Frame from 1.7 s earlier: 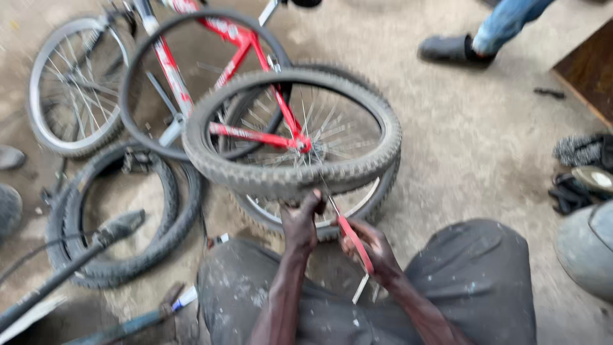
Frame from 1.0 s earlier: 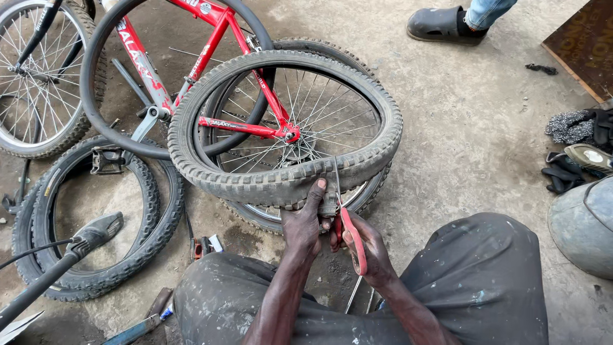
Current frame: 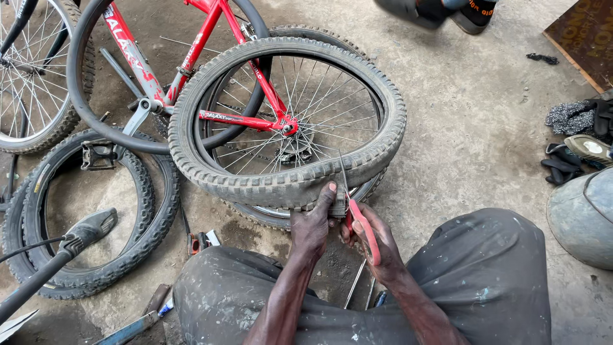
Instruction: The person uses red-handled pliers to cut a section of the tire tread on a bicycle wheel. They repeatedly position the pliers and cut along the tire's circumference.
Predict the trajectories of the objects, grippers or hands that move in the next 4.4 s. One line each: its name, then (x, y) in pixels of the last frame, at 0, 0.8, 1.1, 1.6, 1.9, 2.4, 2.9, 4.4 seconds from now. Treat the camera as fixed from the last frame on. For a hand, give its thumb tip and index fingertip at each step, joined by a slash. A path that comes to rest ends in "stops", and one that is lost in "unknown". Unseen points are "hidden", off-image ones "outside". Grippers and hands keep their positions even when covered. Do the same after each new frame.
red-handled scissors: (354, 211) (351, 213) (349, 212) (348, 214) (344, 215) (346, 212) (339, 213) (329, 204)
worn gray knobby bicycle tire: (287, 122) (287, 123) (284, 123) (282, 125) (274, 120) stops
left hand: (331, 185)/(330, 192) (331, 193)/(322, 193) (329, 196)/(322, 195) (329, 201)/(321, 200) (321, 196)/(310, 186) (323, 190)/(307, 181) (316, 192)/(300, 186) (310, 202)/(308, 195)
right hand: (355, 222)/(341, 210) (352, 223)/(338, 214) (355, 223)/(341, 220) (350, 222)/(337, 226) (345, 228)/(330, 218) (354, 219)/(332, 216) (342, 219)/(331, 225) (335, 212)/(319, 205)

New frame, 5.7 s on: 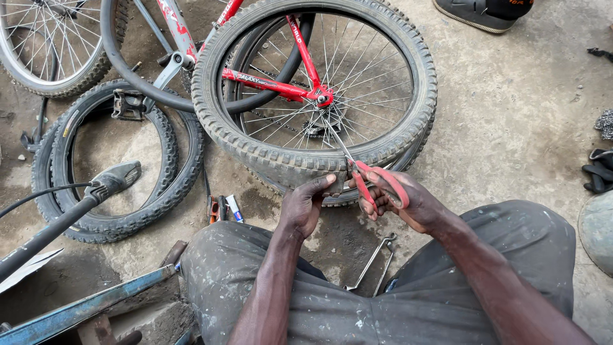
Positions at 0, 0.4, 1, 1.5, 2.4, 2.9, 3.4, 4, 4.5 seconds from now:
red-handled scissors: (362, 172) (353, 179) (347, 179) (350, 177) (367, 133) (361, 139) (348, 161) (353, 170) (364, 169)
worn gray knobby bicycle tire: (314, 91) (315, 94) (323, 91) (322, 89) (308, 28) (431, 48) (374, 90) stops
left hand: (335, 176)/(335, 169) (322, 181)/(323, 175) (322, 181)/(322, 174) (317, 184)/(321, 180) (357, 89)/(345, 81) (348, 101)/(335, 98) (329, 141)/(319, 138) (325, 142)/(314, 136) (324, 140)/(315, 131)
right hand: (369, 173)/(353, 182) (360, 188)/(345, 184) (354, 188)/(339, 185) (358, 188)/(347, 185) (368, 132)/(358, 110) (356, 145)/(349, 156) (352, 156)/(335, 172) (356, 162)/(342, 184) (370, 161)/(351, 182)

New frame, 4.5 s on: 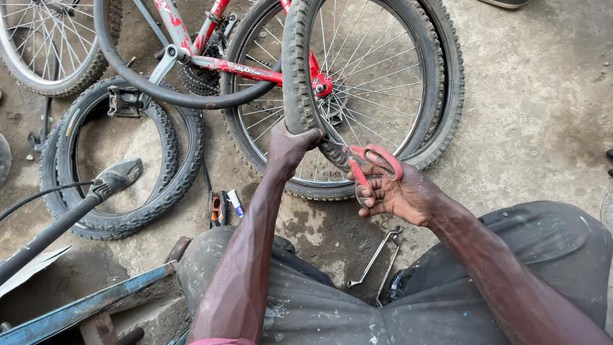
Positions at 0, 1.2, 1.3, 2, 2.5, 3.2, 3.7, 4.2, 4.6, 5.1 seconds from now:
red-handled scissors: (362, 162) (340, 167) (340, 166) (345, 154) (340, 149) (337, 146) (334, 150) (333, 156) (339, 154) (340, 144)
left hand: (323, 132)/(313, 122) (309, 127)/(298, 130) (309, 128)/(300, 132) (316, 118)/(307, 123) (311, 116)/(303, 121) (307, 111)/(305, 118) (307, 116)/(303, 128) (310, 116)/(306, 124) (315, 116)/(313, 123) (315, 122)/(312, 130)
right hand: (367, 153)/(349, 176) (344, 165)/(337, 171) (345, 166)/(337, 173) (349, 154)/(341, 162) (340, 144)/(331, 158) (342, 140)/(329, 152) (340, 144)/(330, 155) (338, 165)/(335, 163) (345, 156)/(338, 153) (343, 129)/(329, 145)

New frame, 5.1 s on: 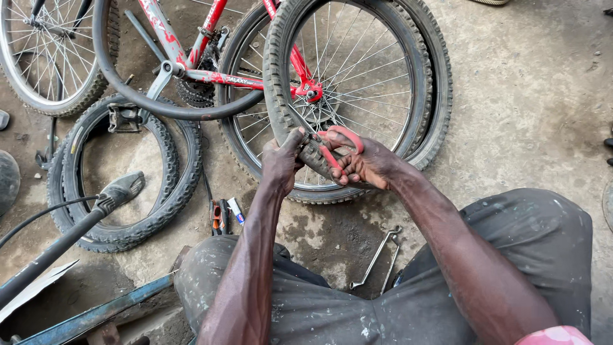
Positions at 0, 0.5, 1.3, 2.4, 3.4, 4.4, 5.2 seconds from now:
red-handled scissors: (329, 147) (325, 150) (325, 155) (310, 155) (307, 147) (300, 150) (292, 156)
worn gray knobby bicycle tire: (357, 84) (354, 78) (352, 76) (350, 78) (349, 72) (339, 73) (333, 79)
left hand: (305, 126)/(302, 134) (297, 126)/(293, 126) (299, 137)/(296, 134) (289, 141)/(286, 136) (276, 136)/(282, 132) (273, 142)/(281, 141) (262, 146)/(271, 143)
right hand: (330, 131)/(319, 148) (330, 145)/(315, 145) (329, 152)/(315, 153) (312, 157)/(306, 158) (316, 141)/(301, 156) (307, 149)/(290, 160) (298, 157)/(287, 164)

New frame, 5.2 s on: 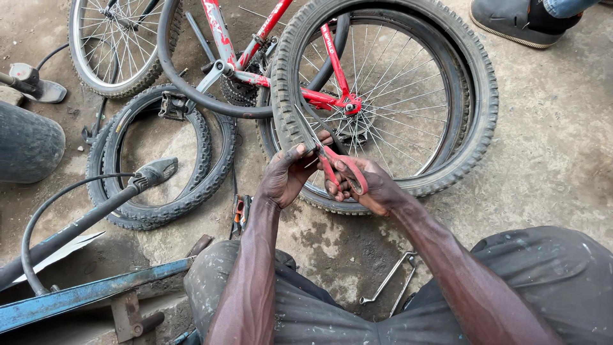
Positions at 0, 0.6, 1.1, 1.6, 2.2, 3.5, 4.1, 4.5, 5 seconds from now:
red-handled scissors: (331, 160) (335, 157) (330, 157) (330, 161) (343, 144) (340, 153) (329, 142) (323, 149) (321, 153)
worn gray knobby bicycle tire: (384, 94) (380, 92) (381, 94) (382, 92) (391, 87) (399, 92) (395, 94) (395, 99) (395, 108)
left hand: (308, 146)/(316, 145) (306, 147)/(307, 143) (314, 147)/(314, 145) (307, 142)/(309, 140) (316, 140)/(294, 107) (314, 133)/(318, 132) (314, 134)/(312, 133) (310, 137)/(310, 136) (308, 140)/(309, 139)
right hand: (337, 161)/(324, 167) (344, 154)/(327, 169) (336, 148)/(319, 171) (328, 163)/(328, 177) (345, 140)/(334, 158) (339, 150)/(336, 166) (335, 137)/(324, 153) (321, 145)/(315, 157) (320, 149)/(314, 159)

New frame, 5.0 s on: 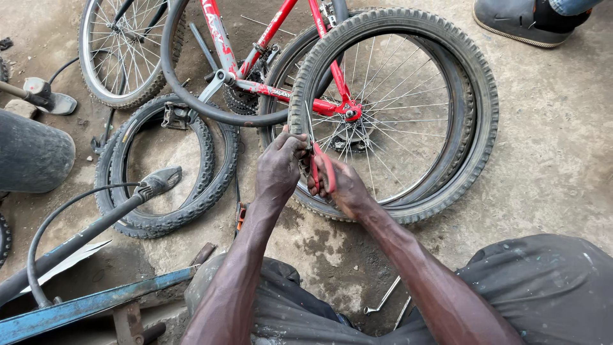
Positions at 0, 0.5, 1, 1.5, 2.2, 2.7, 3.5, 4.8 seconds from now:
red-handled scissors: (319, 161) (323, 155) (324, 154) (329, 150) (331, 156) (339, 153) (347, 154) (342, 160)
left hand: (306, 148)/(307, 148) (309, 151)/(310, 152) (307, 151)/(310, 154) (310, 157)/(314, 160) (311, 151)/(316, 154) (310, 121)/(311, 119) (334, 126)/(327, 129) (329, 139)/(327, 147)
right hand: (318, 157)/(313, 167) (331, 149)/(317, 158) (336, 149)/(320, 157) (335, 140)/(318, 160) (331, 155)/(324, 165) (338, 151)/(330, 158) (351, 149)/(335, 154) (348, 155)/(338, 158)

